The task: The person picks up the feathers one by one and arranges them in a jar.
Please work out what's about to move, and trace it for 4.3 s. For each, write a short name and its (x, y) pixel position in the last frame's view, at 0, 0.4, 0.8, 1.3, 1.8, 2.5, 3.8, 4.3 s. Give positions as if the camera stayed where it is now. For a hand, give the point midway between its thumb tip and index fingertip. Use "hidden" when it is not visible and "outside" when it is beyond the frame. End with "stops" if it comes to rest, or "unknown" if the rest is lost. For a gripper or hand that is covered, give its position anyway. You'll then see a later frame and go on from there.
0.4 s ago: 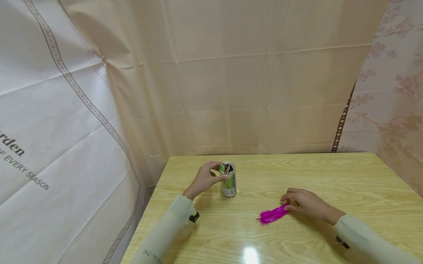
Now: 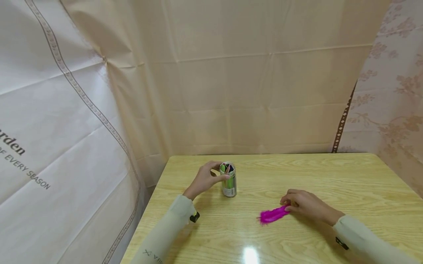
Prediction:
magenta feather: (274, 215) (273, 213) (274, 212) (277, 209) (277, 204) (275, 196) (261, 170) (254, 160)
right hand: (283, 206) (285, 209) (287, 209) (289, 204) (289, 197) (286, 190) (275, 166) (270, 158)

